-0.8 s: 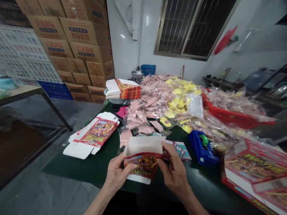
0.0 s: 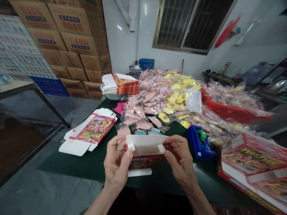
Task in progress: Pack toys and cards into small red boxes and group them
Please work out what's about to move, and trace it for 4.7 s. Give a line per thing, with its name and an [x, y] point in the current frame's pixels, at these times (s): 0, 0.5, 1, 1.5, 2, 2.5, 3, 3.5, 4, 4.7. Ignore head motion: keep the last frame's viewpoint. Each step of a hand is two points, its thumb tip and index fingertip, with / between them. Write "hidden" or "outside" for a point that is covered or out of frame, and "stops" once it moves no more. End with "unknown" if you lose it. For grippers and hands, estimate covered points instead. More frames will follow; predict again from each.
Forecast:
small red printed cardboard box: [144, 156] [150, 159] [153, 162] [151, 165] [150, 167] [150, 169] [151, 166] [148, 164] [148, 163] [148, 162]
left hand: [129, 150]/[127, 138] [135, 157]/[142, 158] [140, 162]/[148, 158] [139, 164]/[150, 163] [141, 175]/[148, 169] [141, 174]/[148, 171] [142, 176]/[149, 167] [143, 165]/[136, 151] [144, 166]/[139, 152] [144, 164]/[139, 154]
right hand: [167, 151]/[166, 141] [168, 158]/[163, 155] [167, 162]/[165, 157] [168, 166]/[164, 163] [169, 174]/[164, 168] [164, 174]/[163, 172] [167, 173]/[164, 162] [209, 159]/[207, 152] [209, 141]/[211, 140] [212, 151]/[210, 150]

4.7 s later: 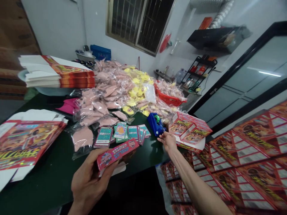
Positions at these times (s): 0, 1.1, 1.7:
left hand: [114, 159]/[107, 151] [114, 165]/[110, 151] [109, 166]/[121, 154]
right hand: [164, 129]/[163, 129] [124, 160]/[126, 173] [120, 165]/[121, 177]

